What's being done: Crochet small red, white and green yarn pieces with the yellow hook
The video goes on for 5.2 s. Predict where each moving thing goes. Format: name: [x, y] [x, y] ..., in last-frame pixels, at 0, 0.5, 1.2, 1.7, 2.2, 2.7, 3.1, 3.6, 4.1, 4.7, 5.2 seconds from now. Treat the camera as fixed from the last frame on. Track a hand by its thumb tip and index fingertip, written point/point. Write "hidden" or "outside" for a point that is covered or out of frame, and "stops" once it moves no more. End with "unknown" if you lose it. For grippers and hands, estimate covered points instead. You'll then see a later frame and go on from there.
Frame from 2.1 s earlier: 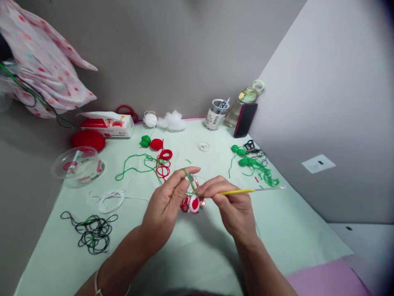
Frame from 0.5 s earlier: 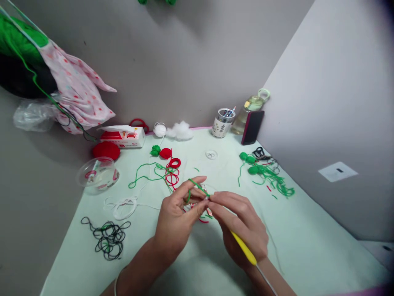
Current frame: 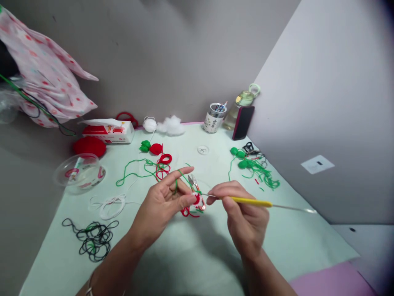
yellow crochet hook: [252, 202] [239, 206] [239, 188] [249, 191] [248, 191] [250, 206] [248, 224] [250, 198] [245, 197] [245, 190] [239, 184]
left hand: [199, 194]/[194, 168] [204, 193]/[199, 172] [205, 197]/[202, 178] [200, 195]/[201, 182] [199, 189]/[203, 178] [195, 192]/[203, 188] [197, 195]/[200, 182] [200, 196]/[200, 178] [201, 194]/[197, 175] [201, 194]/[198, 176] [203, 196]/[194, 169]
right hand: [223, 195]/[213, 194] [208, 196]/[199, 194] [219, 187]/[209, 188] [227, 191]/[215, 193] [226, 191]/[214, 196] [220, 198]/[207, 201] [217, 205]/[203, 202] [224, 195]/[212, 195] [220, 193]/[210, 193] [225, 190]/[215, 193] [224, 185]/[214, 191]

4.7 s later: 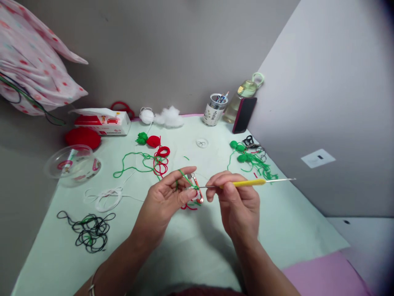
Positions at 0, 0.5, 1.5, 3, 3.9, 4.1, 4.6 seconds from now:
yellow crochet hook: [246, 183] [239, 177] [241, 189] [242, 224] [247, 208] [248, 203] [248, 192]
left hand: [199, 187]/[196, 169] [201, 189]/[192, 161] [203, 192]/[199, 171] [196, 189]/[192, 168] [196, 187]/[185, 162] [197, 189]/[187, 164] [195, 186]/[194, 167]
right hand: [224, 183]/[214, 186] [224, 178]/[213, 184] [211, 187]/[201, 186] [208, 203]/[194, 198] [216, 196]/[203, 193] [218, 194]/[203, 192] [221, 189]/[208, 188]

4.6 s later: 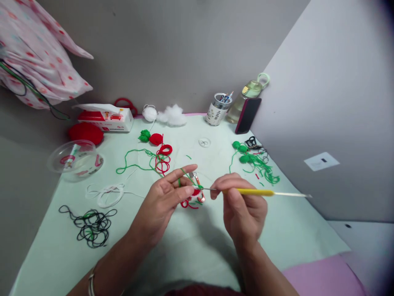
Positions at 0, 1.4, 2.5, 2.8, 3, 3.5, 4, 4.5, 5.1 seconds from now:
yellow crochet hook: [254, 192] [245, 179] [239, 202] [256, 186] [237, 187] [241, 183] [252, 194] [216, 234] [228, 219]
left hand: [199, 185]/[198, 166] [199, 189]/[199, 172] [204, 189]/[200, 169] [198, 185]/[200, 173] [203, 190]/[202, 175] [202, 188]/[199, 168] stops
right hand: [226, 189]/[213, 187] [228, 180]/[216, 184] [208, 191]/[199, 187] [226, 183]/[215, 182] [216, 183]/[205, 182] [220, 181]/[209, 182] [225, 190]/[212, 190] [202, 199]/[191, 194] [204, 194]/[193, 190]

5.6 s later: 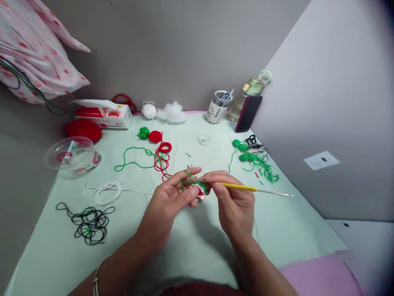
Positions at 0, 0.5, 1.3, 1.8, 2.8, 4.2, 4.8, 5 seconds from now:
yellow crochet hook: [238, 187] [245, 176] [245, 211] [251, 191] [242, 178] [221, 241] [242, 185] [239, 194]
small red, white and green crochet piece: [200, 190] [198, 193] [196, 190] [197, 196] [206, 211] [200, 191] [195, 193] [201, 192]
left hand: [201, 185]/[201, 170] [198, 185]/[199, 172] [200, 187]/[194, 169] [192, 177]/[200, 164] [195, 193]/[203, 178] [200, 185]/[193, 161] [196, 185]/[195, 164] [201, 188]/[197, 166]
right hand: [213, 182]/[204, 181] [226, 178]/[215, 183] [213, 197]/[198, 194] [224, 188]/[211, 190] [228, 185]/[217, 197] [205, 200]/[191, 193] [219, 182]/[209, 184] [209, 187]/[199, 185]

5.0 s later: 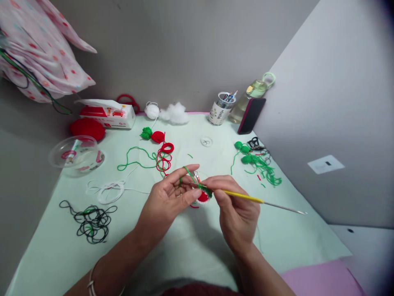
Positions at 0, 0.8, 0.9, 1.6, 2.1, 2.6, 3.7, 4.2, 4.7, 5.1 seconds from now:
yellow crochet hook: [243, 197] [242, 183] [244, 180] [244, 221] [243, 192] [245, 186] [207, 193] [155, 167] [147, 166] [159, 177]
small red, white and green crochet piece: [204, 194] [200, 193] [200, 192] [197, 191] [199, 194] [195, 191] [185, 188] [165, 177] [157, 173] [167, 178]
red thread snips: [197, 178] [197, 178] [197, 178] [197, 178] [197, 178] [197, 178] [197, 178] [197, 174] [199, 197] [185, 192]
green yarn strand: [141, 158] [142, 158] [142, 158] [142, 158] [142, 159] [143, 158] [149, 155] [142, 155] [137, 155] [142, 153]
left hand: [204, 189]/[200, 167] [203, 188]/[202, 170] [201, 186]/[201, 171] [203, 190]/[195, 165] [204, 187]/[202, 168] [202, 186]/[202, 175] [190, 177]/[182, 174] [161, 168]/[160, 157] [159, 162]/[151, 154] [169, 165]/[160, 161]
right hand: [212, 189]/[203, 187] [222, 181]/[211, 182] [226, 179]/[214, 182] [210, 203]/[197, 195] [220, 186]/[209, 186] [221, 182]/[213, 183] [185, 195]/[182, 192] [196, 181]/[195, 176] [197, 177]/[182, 189] [186, 188]/[178, 209]

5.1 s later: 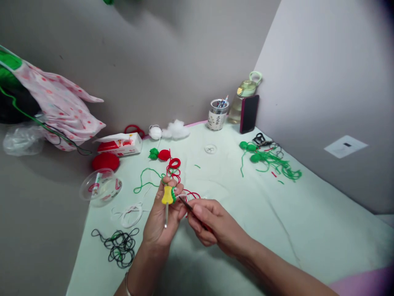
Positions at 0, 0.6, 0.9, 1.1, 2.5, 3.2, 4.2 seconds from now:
yellow crochet hook: [167, 196] [179, 212] [210, 220] [198, 220] [179, 222] [182, 227] [224, 210]
small red, white and green crochet piece: [175, 196] [184, 204] [196, 210] [199, 206] [185, 204] [186, 205] [195, 209]
red thread snips: [190, 207] [205, 194] [209, 195] [212, 201] [192, 207] [193, 209] [212, 231]
green yarn strand: [150, 178] [153, 178] [157, 178] [159, 177] [159, 176] [160, 177] [151, 180]
left hand: [173, 183]/[167, 181] [178, 188]/[175, 188] [197, 195]/[188, 196] [192, 194]/[186, 196] [176, 193]/[169, 191] [178, 193]/[170, 194] [192, 193]/[186, 191]
right hand: [192, 203]/[190, 224] [203, 197]/[193, 205] [192, 201]/[196, 203] [194, 205]/[201, 206] [198, 204]/[193, 226] [199, 209]/[193, 229] [204, 210]/[193, 196]

